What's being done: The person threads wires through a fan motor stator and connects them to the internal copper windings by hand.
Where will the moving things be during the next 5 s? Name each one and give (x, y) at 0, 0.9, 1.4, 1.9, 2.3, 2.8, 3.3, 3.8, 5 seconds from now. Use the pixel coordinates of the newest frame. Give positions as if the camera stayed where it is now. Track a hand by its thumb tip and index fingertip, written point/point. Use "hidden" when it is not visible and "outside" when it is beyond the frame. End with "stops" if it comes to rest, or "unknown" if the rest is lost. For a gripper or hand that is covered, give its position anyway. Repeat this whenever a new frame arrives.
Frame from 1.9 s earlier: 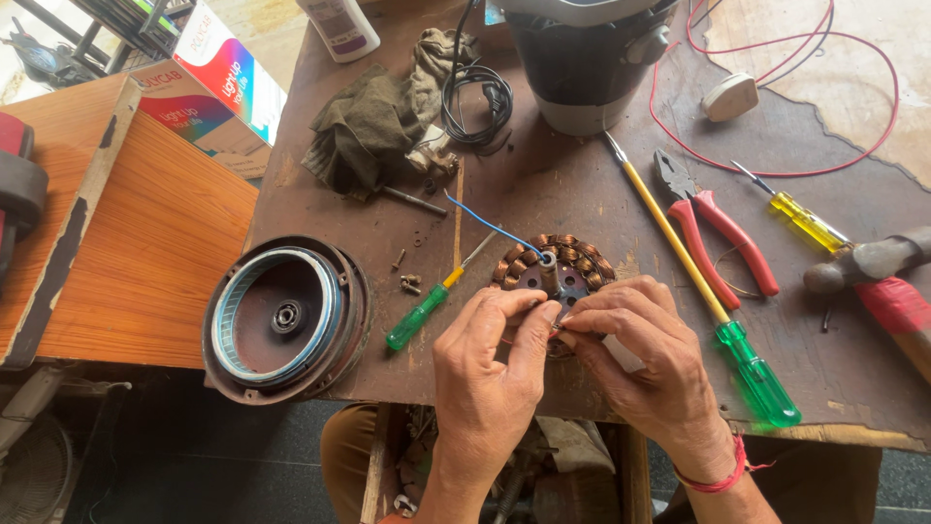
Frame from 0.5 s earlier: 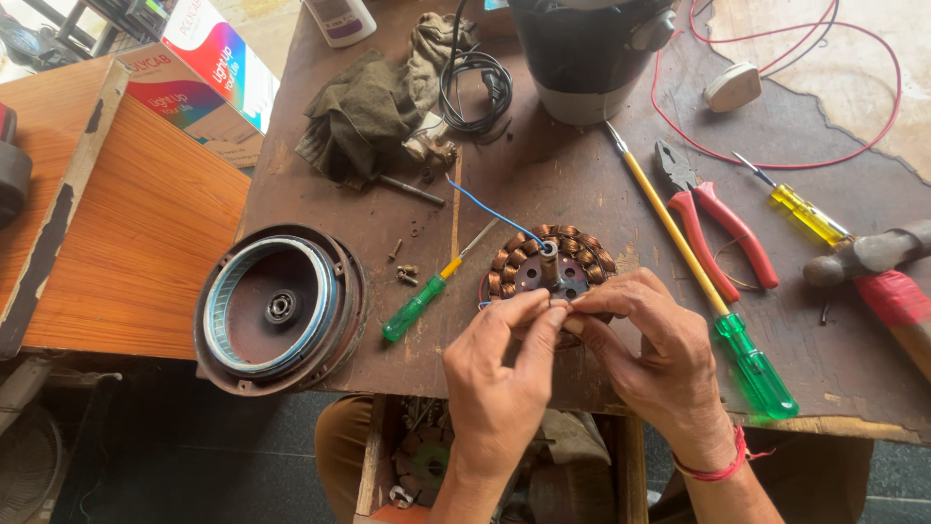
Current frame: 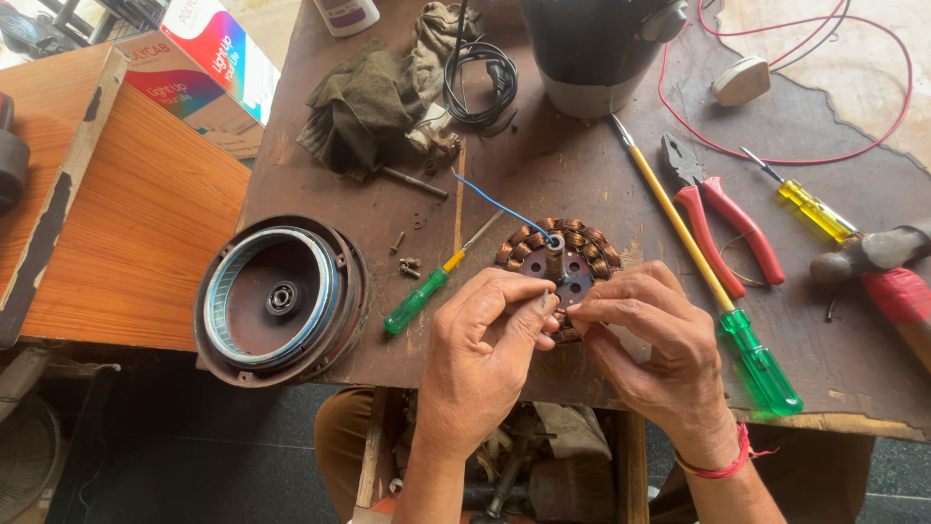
short black wire piece: hidden (552, 298) (537, 300) (527, 304) (522, 305) (461, 290) (465, 341) (569, 422) (620, 320)
small brown insulating sleeve: hidden hidden hidden hidden hidden hidden (502, 373) (551, 424) (502, 390)
left hand: (549, 301)/(558, 288) (555, 311)/(547, 277) (549, 316)/(523, 268) (542, 325)/(514, 280) (547, 327)/(522, 279) (513, 316)/(488, 272) (514, 377)/(504, 336) (558, 435)/(551, 417) (512, 399)/(501, 370)
right hand: (582, 329)/(578, 308) (572, 328)/(580, 310) (610, 300)/(616, 283) (574, 336)/(582, 318) (573, 335)/(580, 322) (576, 339)/(582, 329) (658, 348)/(661, 337) (584, 433)/(590, 398) (643, 354)/(645, 333)

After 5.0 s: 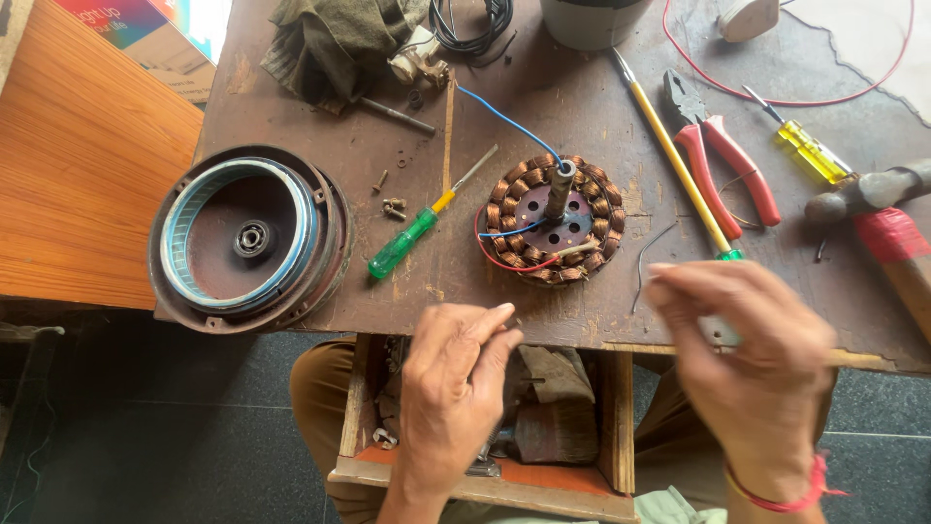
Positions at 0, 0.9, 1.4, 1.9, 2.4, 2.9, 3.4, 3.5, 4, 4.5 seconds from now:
small brown insulating sleeve: (514, 323) hidden hidden hidden hidden (565, 298) stops
left hand: (516, 336)/(507, 306) (508, 311)/(520, 288) (543, 310)/(543, 292) (545, 322)/(544, 308) (561, 321)/(572, 293) (538, 282)/(542, 250) (527, 264)/(547, 238) (543, 245)/(561, 215) (450, 243)/(461, 213) (502, 278)/(486, 259)
right hand: (656, 284)/(661, 261) (618, 282)/(614, 259) (634, 259)/(633, 254) (656, 247)/(664, 231) (687, 233)/(699, 221) (632, 244)/(640, 237) (650, 250)/(661, 227) (640, 252)/(650, 228) (626, 254)/(630, 233) (624, 256)/(630, 240)

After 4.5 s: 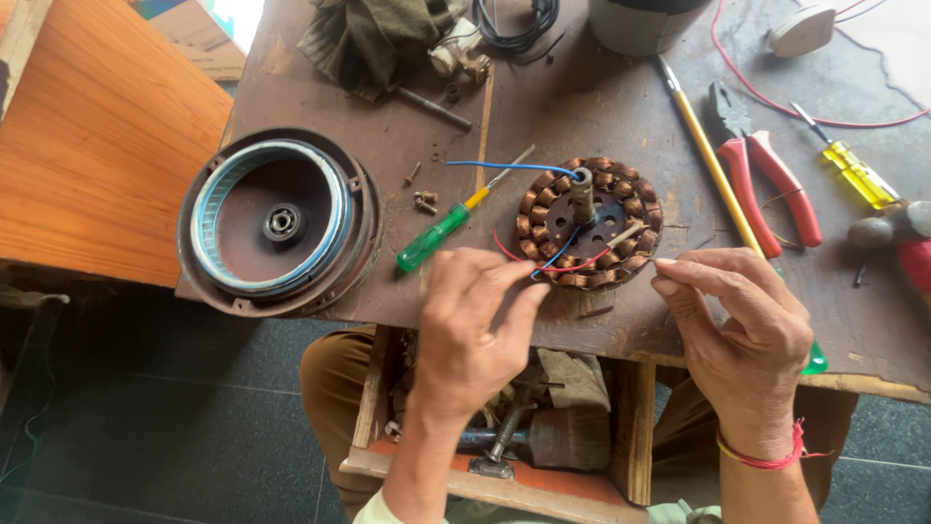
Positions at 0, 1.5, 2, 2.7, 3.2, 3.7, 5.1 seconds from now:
left hand: (536, 288)/(525, 269) (656, 276)/(704, 224) (671, 266)/(696, 218) (630, 253)/(640, 218) (620, 276)/(629, 256) (634, 295)/(636, 277) (631, 309)/(660, 278)
right hand: (662, 277)/(670, 262) (687, 278)/(699, 260) (685, 274)/(708, 254) (691, 289)/(693, 261) (628, 336)/(609, 306) (726, 324)/(712, 308) (701, 319)/(710, 304)

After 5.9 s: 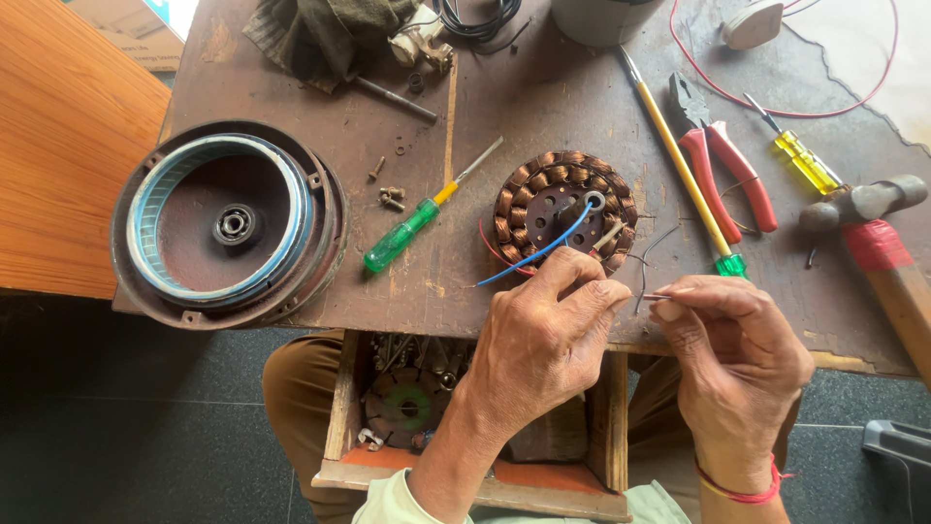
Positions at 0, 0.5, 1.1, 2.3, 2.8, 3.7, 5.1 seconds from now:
fan motor stator with copper windings and lead wires: (564, 217) (564, 214) (566, 215) (543, 216) (541, 223) (538, 219) (571, 208)
small brown insulating sleeve: (655, 297) (647, 295) (638, 292) (629, 280) (625, 273) (607, 264) hidden
left hand: (615, 310)/(621, 287) (611, 310)/(620, 289) (602, 304)/(623, 282) (581, 309)/(610, 266) (569, 288)/(588, 258) (562, 277)/(583, 256) (630, 282)/(632, 271)
right hand: (666, 305)/(682, 293) (657, 305)/(673, 291) (650, 303)/(664, 285) (629, 292)/(650, 280) (629, 285)/(657, 268) (611, 277)/(661, 235) (701, 278)/(720, 263)

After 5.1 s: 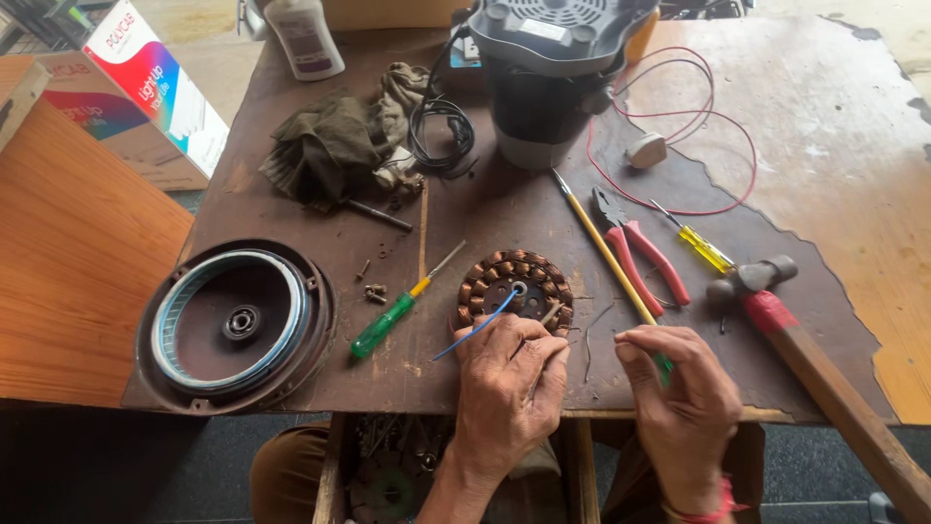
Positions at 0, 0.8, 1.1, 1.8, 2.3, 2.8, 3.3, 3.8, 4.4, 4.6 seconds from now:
left hand: (566, 354)/(565, 344) (558, 350)/(558, 333) (561, 353)/(560, 336) (562, 359)/(570, 342) (562, 363)/(571, 343) (562, 362)/(571, 342) (551, 373)/(571, 337) (563, 362)/(578, 329) (553, 361)/(565, 324) (564, 344)/(559, 323)
right hand: (620, 348)/(630, 335) (609, 344)/(594, 329) (598, 346)/(597, 328) (591, 349)/(588, 332) (618, 350)/(617, 336) (596, 347)/(591, 333) (589, 349)/(589, 336) (595, 348)/(594, 334) (587, 345)/(592, 333) (584, 349)/(590, 333)

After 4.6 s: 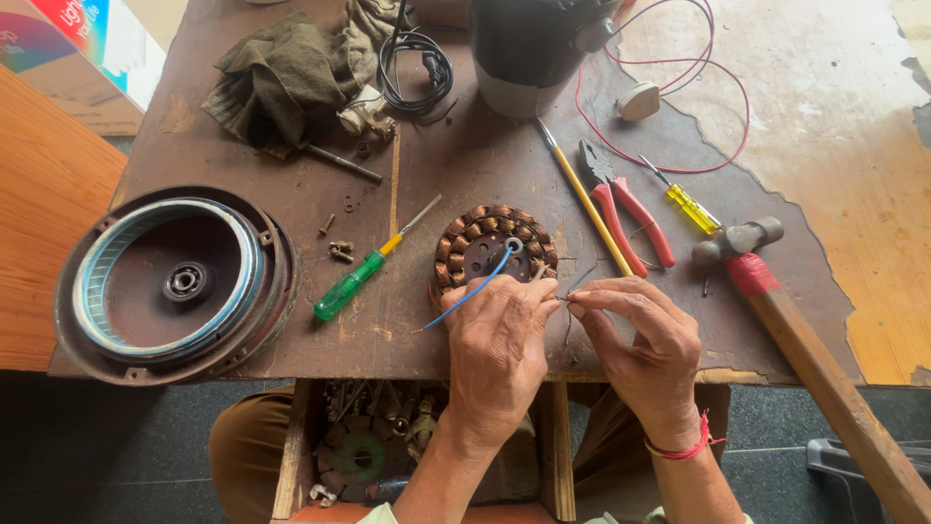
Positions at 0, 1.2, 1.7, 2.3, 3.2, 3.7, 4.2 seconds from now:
right hand: (574, 308)/(583, 291) (573, 299)/(575, 288) (573, 305)/(576, 288) (578, 308)/(575, 285) (581, 315)/(575, 300) (595, 303)/(586, 303) (586, 319)/(590, 310)

